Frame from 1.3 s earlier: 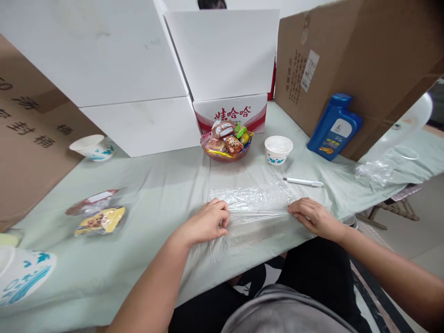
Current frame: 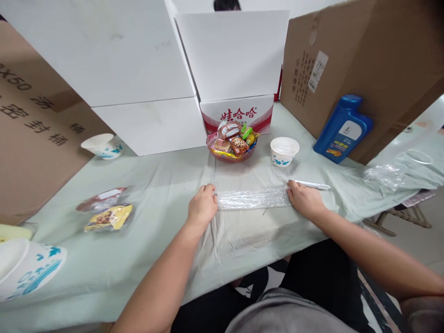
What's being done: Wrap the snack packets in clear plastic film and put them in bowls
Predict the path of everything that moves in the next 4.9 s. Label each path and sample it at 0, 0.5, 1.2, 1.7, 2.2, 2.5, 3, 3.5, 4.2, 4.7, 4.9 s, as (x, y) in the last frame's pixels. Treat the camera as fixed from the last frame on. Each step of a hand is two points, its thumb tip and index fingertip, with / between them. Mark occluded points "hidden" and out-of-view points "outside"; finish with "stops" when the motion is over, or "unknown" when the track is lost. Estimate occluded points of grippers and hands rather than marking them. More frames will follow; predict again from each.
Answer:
clear plastic film sheet: (253, 199) (254, 199) (265, 210) (263, 200) (260, 199) (260, 202) (259, 197) (261, 197) (264, 211) (261, 202) (261, 202)
left hand: (212, 195)/(215, 191) (250, 224)/(249, 200) (264, 247)/(276, 229) (256, 231)/(270, 218) (257, 226)/(263, 216) (244, 207)/(254, 199) (246, 210)/(256, 204) (246, 210)/(257, 204) (251, 216)/(259, 217) (248, 214)/(257, 216) (250, 214)/(261, 210)
right hand: (290, 189)/(290, 187) (260, 231)/(256, 198) (300, 244)/(283, 243) (257, 185)/(249, 184) (248, 186)/(246, 184) (248, 186)/(246, 184) (270, 186)/(266, 188) (272, 211)/(271, 203) (275, 236)/(263, 227) (262, 192)/(262, 192) (261, 193)/(262, 194)

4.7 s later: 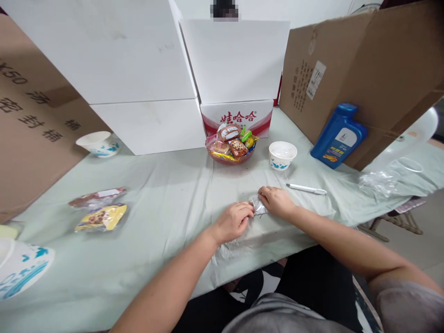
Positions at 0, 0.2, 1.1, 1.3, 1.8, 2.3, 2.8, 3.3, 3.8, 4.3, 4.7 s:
clear plastic film sheet: (258, 205) (258, 205) (281, 140) hidden hidden hidden hidden hidden hidden hidden hidden
clear plastic film sheet: (100, 197) (100, 197) (100, 197) (100, 197) (94, 203) (149, 167) (253, 193) (252, 191) (252, 192) (241, 190) (244, 191)
red-brown snack packet: (98, 198) (98, 198) (98, 198) (98, 198) (93, 203) (149, 167) (253, 193) (252, 191) (252, 192) (252, 192) (249, 191)
left hand: (245, 217)/(254, 220) (248, 217)/(258, 213) (246, 214)/(251, 211) (250, 216)/(252, 213) (144, 188)/(116, 182) (170, 182)/(157, 168) (231, 202)/(236, 197) (241, 217)/(255, 203) (239, 205)/(243, 206) (221, 188)/(218, 190) (210, 192)/(205, 192)
right hand: (260, 195)/(260, 196) (259, 196)/(259, 197) (282, 147)/(278, 143) unknown

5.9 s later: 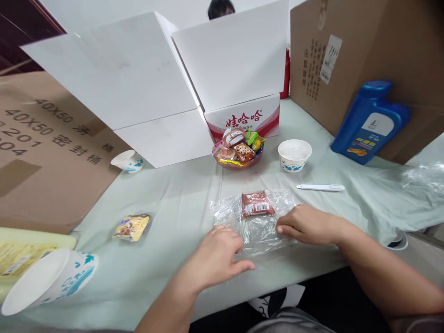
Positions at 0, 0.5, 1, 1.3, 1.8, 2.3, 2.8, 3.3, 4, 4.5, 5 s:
clear plastic film sheet: (255, 220) (257, 230) (258, 223) (257, 213) (254, 209) (245, 208) (253, 210) (259, 225) (258, 218) stops
red-brown snack packet: (257, 204) (254, 205) (254, 203) (246, 139) (232, 136) stops
left hand: (252, 258)/(237, 256) (237, 230)/(239, 200) (241, 244)/(234, 203) (242, 245)/(235, 205) (243, 245)/(235, 206) (236, 238)/(229, 207) (231, 255)/(230, 242) (217, 256)/(222, 257) (229, 209)/(229, 204) (254, 228)/(260, 216) (258, 236)/(257, 208)
right hand: (279, 231)/(286, 237) (263, 219)/(258, 213) (261, 206)/(255, 197) (252, 142)/(248, 130) (239, 138)/(230, 126) (280, 243)/(260, 223) (293, 254)/(275, 232) (308, 237)/(301, 239) (289, 192)/(289, 194) (287, 195)/(289, 196) (270, 226)/(265, 201)

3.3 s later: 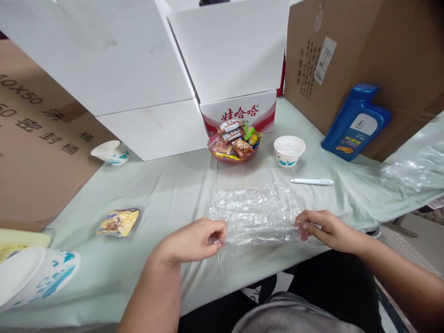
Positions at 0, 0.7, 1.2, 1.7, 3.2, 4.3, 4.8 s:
clear plastic film sheet: (257, 216) (254, 210) (255, 208) (256, 209) (254, 205) (268, 216) (260, 214)
left hand: (215, 246)/(221, 246) (225, 202)/(225, 197) (251, 219)/(256, 208) (254, 227)/(252, 201) (220, 207)/(219, 204) (236, 210)/(239, 199) (251, 240)/(267, 241)
right hand: (302, 226)/(295, 228) (283, 186)/(283, 188) (282, 189)/(283, 189) (266, 217)/(261, 194) (290, 195)/(286, 188) (305, 231)/(294, 222) (279, 223)/(269, 229)

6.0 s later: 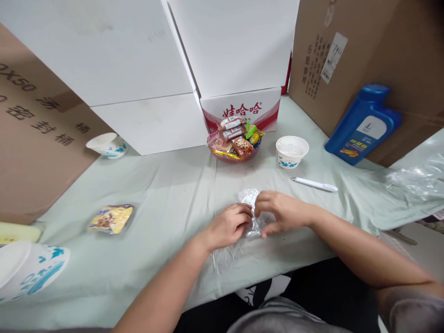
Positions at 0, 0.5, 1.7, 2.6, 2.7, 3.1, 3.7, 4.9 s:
clear plastic film sheet: (251, 211) (251, 210) (254, 217) (287, 148) (290, 148) hidden hidden hidden
yellow snack packet: (111, 218) (111, 218) (111, 218) (111, 218) (111, 218) (111, 218) (111, 218) (245, 211)
clear plastic film sheet: (112, 219) (112, 219) (112, 219) (112, 219) (112, 219) (112, 219) (112, 219) (247, 210)
white pen-shaped cutter: (315, 184) (315, 184) (315, 184) (315, 184) (315, 184) (315, 184) (305, 186) (274, 208)
left hand: (246, 223)/(254, 227) (241, 213)/(249, 208) (247, 222)/(256, 221) (249, 221)/(252, 215) (250, 222)/(252, 215) (247, 220)/(250, 215) (166, 205)/(159, 192) (244, 218)/(237, 200)
right hand: (259, 231)/(256, 216) (261, 234)/(262, 236) (255, 222)/(247, 210) (278, 151)/(286, 155) (279, 153)/(286, 152) (301, 174)/(306, 169) (302, 186)/(298, 181) (277, 207)/(268, 200)

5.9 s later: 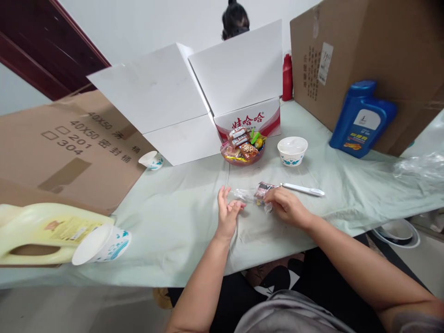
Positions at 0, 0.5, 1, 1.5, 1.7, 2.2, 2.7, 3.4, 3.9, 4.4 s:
yellow snack packet: (264, 193) (271, 193) (257, 199) (258, 200) (265, 201) (265, 200) (257, 185) (256, 116) (263, 122) (267, 128)
clear plastic film sheet: (255, 196) (269, 199) (246, 201) (249, 205) (256, 208) (255, 200) (254, 208) (257, 204) (262, 202) (258, 203)
left hand: (238, 200)/(226, 187) (243, 203)/(236, 189) (218, 199)/(217, 194) (253, 216)/(253, 219) (244, 216)/(240, 203) (253, 211)/(254, 200) (252, 190)/(254, 180) (252, 127)/(250, 119) (259, 130)/(259, 125) (264, 139)/(259, 132)
right hand: (272, 201)/(265, 206) (311, 175)/(308, 169) (271, 203)/(269, 206) (271, 215)/(276, 215) (279, 205)/(281, 199) (273, 220)/(270, 185) (274, 223)/(269, 190) (273, 224)/(270, 198) (274, 222)/(270, 196) (272, 215)/(268, 197)

